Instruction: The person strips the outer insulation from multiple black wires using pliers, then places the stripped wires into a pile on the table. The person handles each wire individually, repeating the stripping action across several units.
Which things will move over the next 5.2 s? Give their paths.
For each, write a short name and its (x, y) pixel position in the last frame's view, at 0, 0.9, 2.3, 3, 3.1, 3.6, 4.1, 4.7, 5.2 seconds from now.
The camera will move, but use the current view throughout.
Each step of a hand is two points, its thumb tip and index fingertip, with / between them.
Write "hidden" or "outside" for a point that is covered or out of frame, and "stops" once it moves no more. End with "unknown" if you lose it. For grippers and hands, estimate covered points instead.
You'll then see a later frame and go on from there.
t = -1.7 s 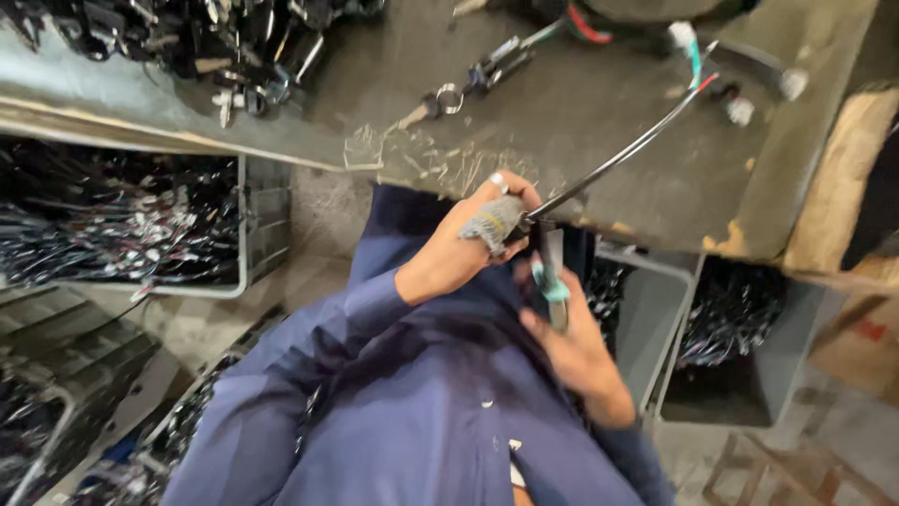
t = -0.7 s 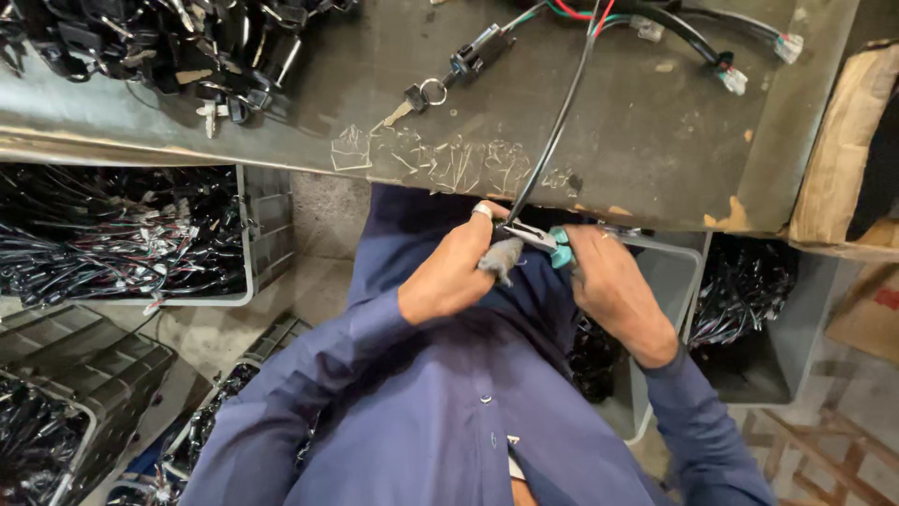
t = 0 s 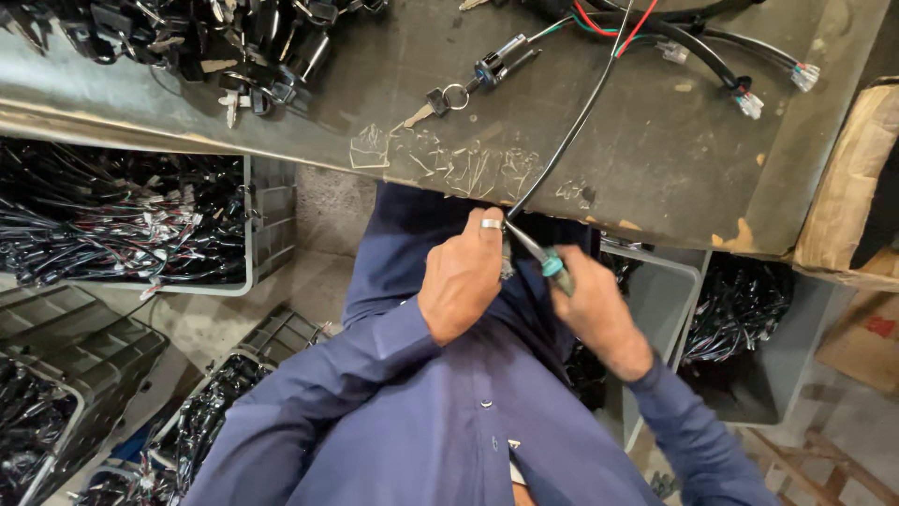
teal-handled pliers: (548, 261) (542, 270) (690, 103) stops
black wire with key switch: (562, 148) (580, 184) hidden hidden hidden hidden hidden hidden hidden
black wire with key switch: (632, 21) (632, 21) (595, 156) (634, 224) (635, 266) (663, 244) (681, 225) (665, 229) (607, 174)
left hand: (490, 249)/(495, 218) (525, 283)/(540, 249) (601, 200)/(626, 208) (554, 269)/(556, 240) (568, 301)/(578, 262) (542, 290)/(555, 270) (542, 261)/(558, 213) (544, 270)/(558, 232) (526, 235)/(538, 193)
right hand: (549, 276)/(551, 253) (527, 274)/(525, 249) (680, 64)/(610, 50) outside/(826, 144) (887, 193)/(796, 224) outside/(887, 195) (599, 256)/(610, 237) (561, 246)/(592, 216) (523, 268)/(529, 228)

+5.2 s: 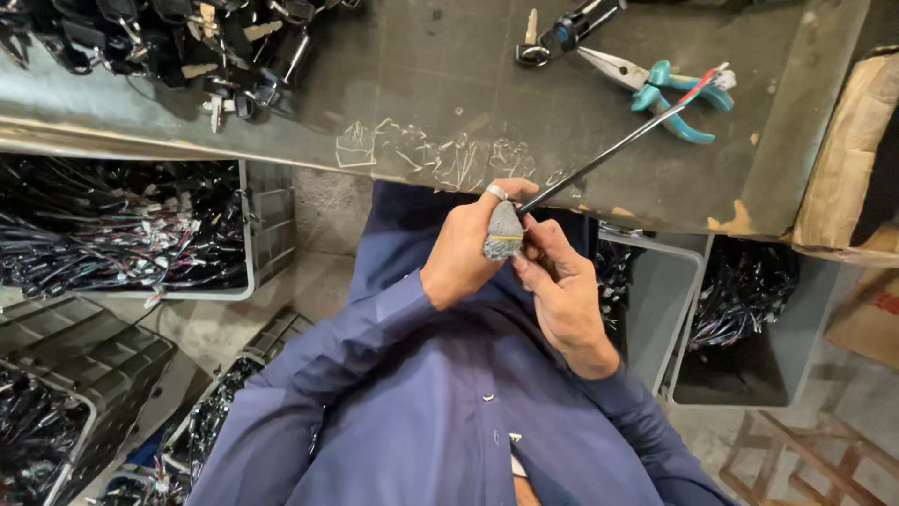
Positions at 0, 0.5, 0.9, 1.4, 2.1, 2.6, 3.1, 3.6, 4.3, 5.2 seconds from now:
teal-handled pliers: (653, 86) (653, 86) (660, 122) (562, 266) (546, 245) (544, 248) (539, 256) (536, 246) (639, 110) (654, 108)
black wire with key switch: (597, 162) (675, 233) (585, 141) (615, 236) (559, 147) (558, 143) (565, 146) (579, 146) hidden hidden
black wire with key switch: (597, 11) (597, 11) (597, 11) (597, 11) (597, 11) (597, 11) (597, 11) (597, 11) outside (700, 277)
left hand: (518, 227)/(527, 184) (585, 269)/(583, 227) (517, 200)/(530, 210) (534, 253)/(556, 236) (497, 254)/(505, 226) (508, 242)/(500, 221) (478, 245)/(482, 207) (494, 267)/(497, 211) (605, 26)/outside (591, 302)/(616, 275)
right hand: (517, 260)/(521, 220) (559, 270)/(560, 250) (642, 150)/(686, 140) (562, 281)/(565, 241) (564, 274)/(556, 232) (562, 264)/(551, 234) (539, 278)/(543, 246) (538, 265)/(539, 239) (665, 151)/(686, 119) outside/(792, 263)

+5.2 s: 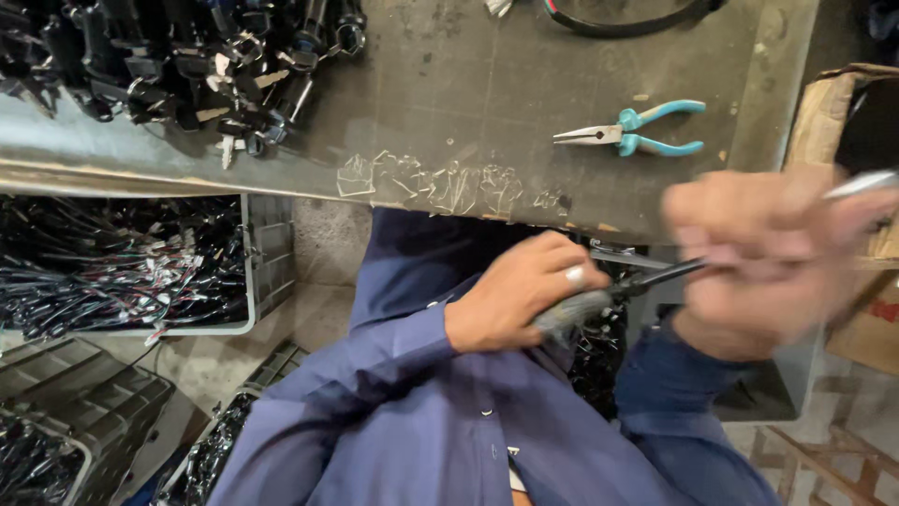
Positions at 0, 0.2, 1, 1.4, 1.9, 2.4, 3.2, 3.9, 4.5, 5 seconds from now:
teal-handled pliers: (625, 132) (625, 132) (625, 132) (625, 132) (625, 132) (625, 132) (555, 278) (540, 256) (538, 266) (530, 270)
black wire with key switch: (667, 273) (659, 256) (625, 207) (648, 202) (609, 197) (647, 216) (615, 246) (539, 159) (552, 160) (541, 158)
left hand: (581, 311)/(602, 283) (546, 302)/(554, 279) (528, 275)/(531, 235) (534, 255)/(534, 226) (527, 226)/(529, 215) (548, 252)/(543, 223) (526, 263)/(540, 250) (492, 271)/(500, 228) (503, 266)/(498, 254) (473, 252)/(473, 231)
right hand: (853, 216)/(758, 263) outside/(830, 222) (543, 259)/(553, 246) (548, 253)/(551, 241) (517, 277)/(523, 236) (545, 281)/(551, 251) (562, 296)/(556, 262) (554, 278)/(539, 238) (555, 284)/(542, 255) (532, 287)/(540, 272)

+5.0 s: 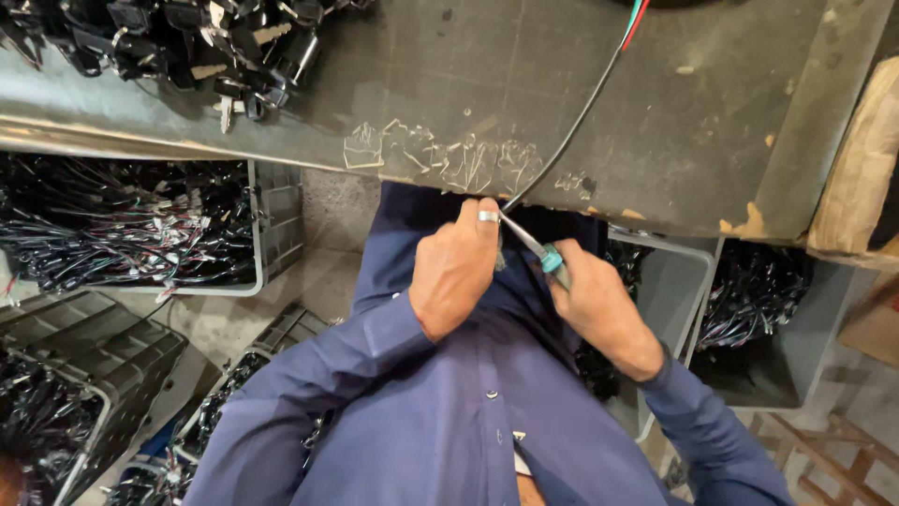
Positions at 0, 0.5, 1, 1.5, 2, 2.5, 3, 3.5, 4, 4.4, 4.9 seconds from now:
teal-handled pliers: (545, 256) (530, 263) (625, 236) (647, 106) (712, 67) (806, 71) (861, 41) stops
black wire with key switch: (569, 138) (567, 145) (429, 91) hidden hidden hidden outside stops
black wire with key switch: outside outside outside outside outside outside outside outside (752, 171) (603, 62) (598, 44)
left hand: (486, 235)/(488, 212) (503, 262)/(512, 224) (417, 194)/(407, 136) outside outside outside (523, 180)/(589, 122) outside (566, 240)/(581, 224) (464, 80)/(497, 16) outside
right hand: (545, 272)/(555, 257) (532, 274)/(531, 247) (610, 224)/(618, 211) (629, 144)/(682, 95) (676, 128)/(717, 72) (745, 127)/(808, 76) (525, 187)/(528, 154) (614, 121)/(613, 101) outside (759, 56)/(759, 52) (778, 59)/(814, 29)

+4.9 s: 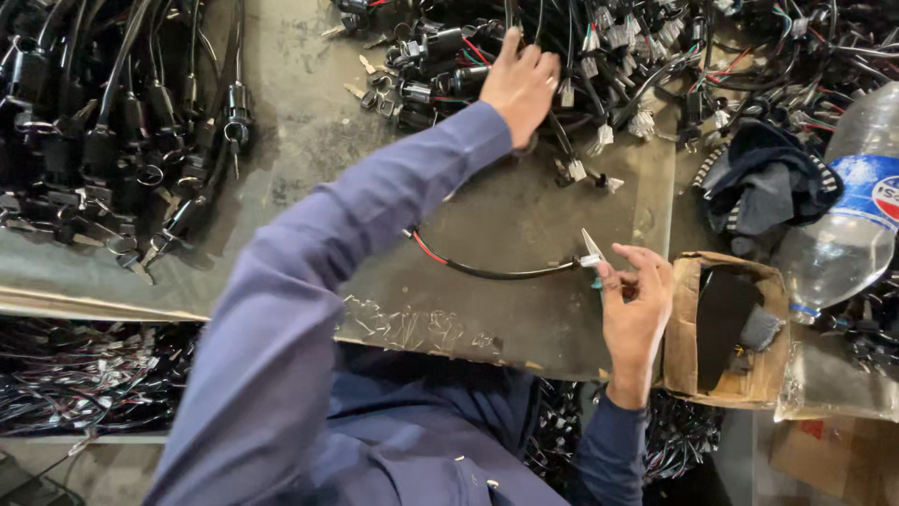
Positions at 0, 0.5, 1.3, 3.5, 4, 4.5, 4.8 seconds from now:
black wire with key switch: (475, 271) (459, 330) (459, 330) (459, 330) (459, 330) (459, 330) (453, 289)
bunch of black wires with key switches: (506, 63) (509, 96) (444, 157) hidden (364, 168) (317, 177) (450, 194)
left hand: (531, 112)/(550, 77) (527, 77)/(523, 35) (411, 118)/(429, 101) unknown
right hand: (600, 265)/(615, 250) (593, 263)/(596, 246) (563, 117)/(550, 110) (518, 182)/(520, 143) (446, 127)/(434, 105) (557, 325)/(536, 270) (531, 302)/(548, 287)

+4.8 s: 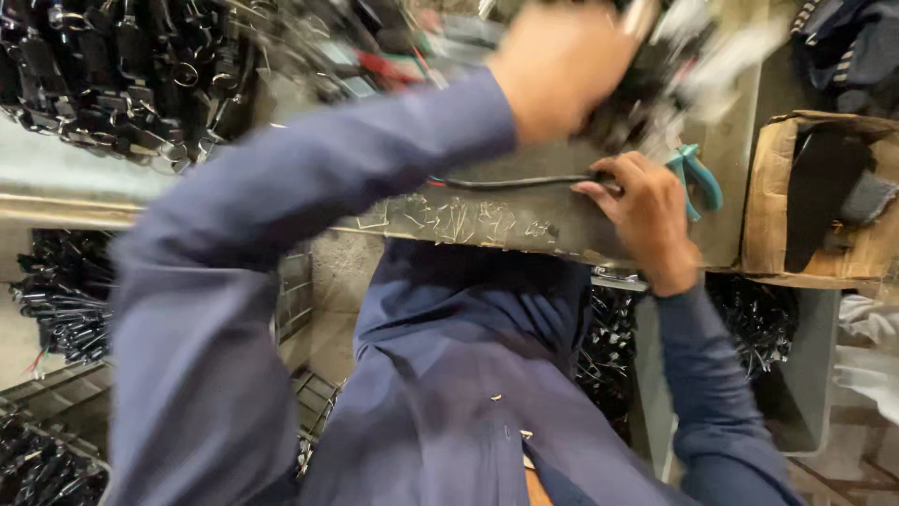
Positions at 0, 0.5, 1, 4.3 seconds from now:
black wire with key switch: (499, 184) (500, 196) (502, 206) hidden
bunch of black wires with key switches: (492, 63) (487, 136) (479, 129) (493, 95)
left hand: (574, 99)/(600, 54) (534, 184)/(573, 116) (426, 205)/(463, 161) unknown
right hand: (585, 189)/(604, 171) (594, 205)/(651, 157) (558, 168)/(539, 126) unknown

